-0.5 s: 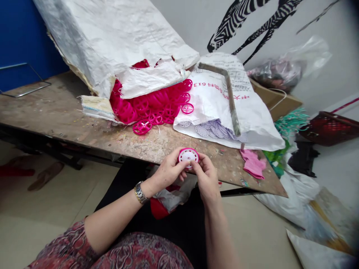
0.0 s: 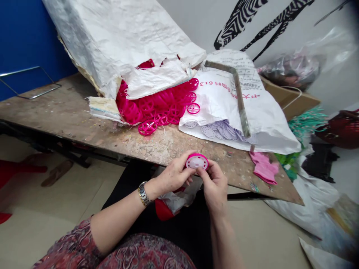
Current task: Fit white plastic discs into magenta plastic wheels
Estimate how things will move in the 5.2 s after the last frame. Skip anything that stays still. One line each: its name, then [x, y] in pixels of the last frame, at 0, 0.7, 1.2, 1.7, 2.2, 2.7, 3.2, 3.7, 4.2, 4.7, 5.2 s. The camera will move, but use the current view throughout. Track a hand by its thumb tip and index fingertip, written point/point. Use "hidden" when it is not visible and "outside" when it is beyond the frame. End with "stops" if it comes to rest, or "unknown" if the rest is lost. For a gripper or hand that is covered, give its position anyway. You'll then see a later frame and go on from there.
magenta plastic wheel: [147, 129] [163, 137] [175, 143] [188, 151] [185, 148] [183, 145] [184, 148] [191, 155] [194, 162] [194, 162] [195, 165]
white perforated plastic disc: hidden hidden hidden hidden hidden hidden [200, 149] [192, 159] [193, 167] [194, 166] [194, 169]
left hand: [195, 169]/[198, 153] [153, 132]/[153, 130] [173, 149]/[175, 150] [184, 156]/[187, 142] [185, 146]/[186, 146] [185, 144]/[183, 143] [188, 147]/[186, 143] [192, 159]/[193, 155] [195, 165]/[196, 167] [195, 167]/[197, 161] [193, 171]/[199, 162]
right hand: [198, 166]/[198, 161] [192, 189]/[190, 180] [195, 170]/[192, 162] [192, 148]/[194, 147] [208, 133]/[210, 130] [216, 132]/[215, 132] [206, 148]/[207, 147] [197, 156]/[199, 153] [198, 164]/[196, 164] [199, 162]/[198, 162] [196, 165]/[195, 166]

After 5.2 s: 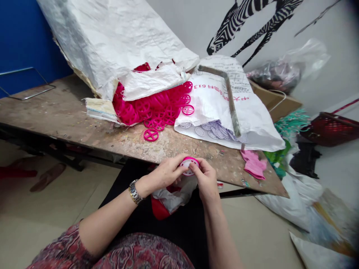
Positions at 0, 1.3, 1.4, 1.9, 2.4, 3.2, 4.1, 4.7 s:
magenta plastic wheel: [151, 134] hidden hidden [181, 156] [178, 148] [177, 144] [185, 155] [186, 158]
white perforated plastic disc: hidden hidden hidden hidden hidden [202, 137] [184, 160] [186, 163]
left hand: [188, 168]/[194, 160] [155, 139]/[153, 133] [155, 139]/[153, 132] [180, 152]/[183, 151] [178, 145]/[180, 143] [176, 141]/[176, 140] [183, 158]/[188, 155] [188, 162]/[190, 160]
right hand: [191, 162]/[190, 163] [179, 186]/[176, 182] [177, 187]/[172, 182] [188, 154]/[187, 147] [195, 138]/[193, 136] [206, 137]/[204, 138] [188, 157]/[186, 157] [190, 160]/[188, 161]

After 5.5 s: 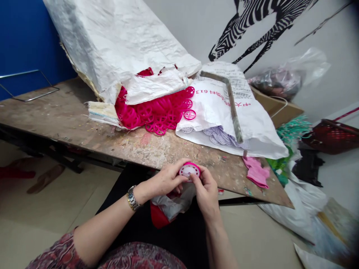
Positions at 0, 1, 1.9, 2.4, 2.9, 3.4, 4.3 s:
magenta plastic wheel: [190, 115] [190, 115] [188, 116] [185, 141] [199, 134] [198, 136] [188, 145]
left hand: [188, 177]/[192, 162] [182, 149]/[184, 149] [178, 141]/[178, 141] [181, 144]/[180, 144] [181, 145]/[179, 145] stops
right hand: [191, 172]/[190, 168] [198, 166]/[193, 165] [193, 121]/[191, 122] [193, 148]/[188, 143] [197, 140]/[199, 137] [203, 137]/[200, 136] [208, 144]/[202, 138]

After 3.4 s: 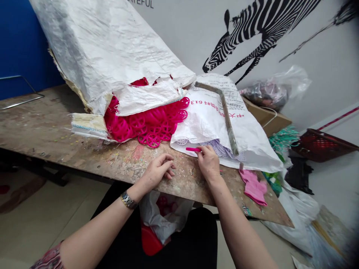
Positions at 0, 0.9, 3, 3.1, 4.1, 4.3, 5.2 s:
magenta plastic wheel: [193, 149] [182, 161] [185, 154] [184, 156] [172, 161] [173, 161] [169, 165]
bunch of white plastic discs: [217, 149] [217, 149] [201, 150] [199, 149] [190, 156] [192, 159] [197, 162]
left hand: [175, 161]/[174, 161] [175, 163]/[172, 162] [187, 157]/[184, 159] [184, 160]/[182, 162] [173, 164]/[171, 165] stops
right hand: [198, 150]/[195, 149] [204, 160]/[197, 152] [202, 141]/[204, 137] [202, 143]/[204, 137] [186, 157]/[189, 144] [198, 156]/[198, 146] [154, 239]/[147, 232]

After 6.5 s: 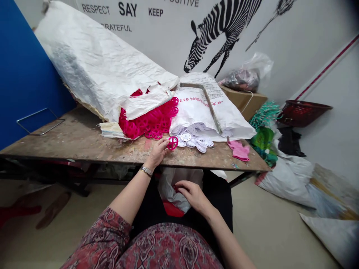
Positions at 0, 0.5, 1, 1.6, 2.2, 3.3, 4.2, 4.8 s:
magenta plastic wheel: [172, 143] [173, 144] [176, 148] [179, 149] [177, 146] [176, 143] [187, 154] [186, 149]
white perforated plastic disc: hidden hidden hidden hidden [200, 145] hidden [188, 149] [188, 151]
left hand: [169, 141]/[169, 142] [171, 142]/[171, 142] [172, 143]/[175, 144] [178, 148]/[179, 147] [177, 144]/[176, 145] [175, 143]/[175, 144] [186, 150]/[186, 153] [187, 152]/[187, 151]
right hand: [180, 188]/[174, 186] [188, 162]/[186, 156] [179, 147]/[181, 149] [181, 146]/[183, 149] [200, 142]/[200, 141] [200, 134]/[199, 135] [191, 148]/[191, 151] [191, 150]/[192, 151]

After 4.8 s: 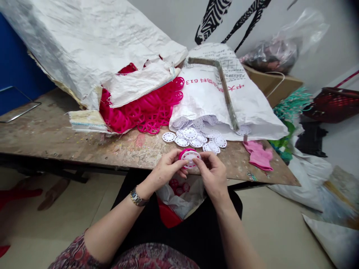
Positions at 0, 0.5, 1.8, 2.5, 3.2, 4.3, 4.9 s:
magenta plastic wheel: [187, 155] [191, 160] [193, 163] hidden hidden hidden hidden
white perforated plastic disc: [191, 159] [191, 166] [191, 168] hidden hidden hidden hidden
left hand: [189, 161]/[189, 158] [190, 164]/[194, 161] [193, 172]/[195, 162] [171, 144]/[175, 138] [166, 140]/[167, 140] [169, 141]/[170, 134] [154, 128]/[147, 123]
right hand: [195, 157]/[196, 157] [195, 161]/[194, 158] [194, 163]/[193, 163] [196, 183]/[195, 178] [189, 172]/[185, 170] [180, 153]/[176, 152] [164, 139]/[169, 134]

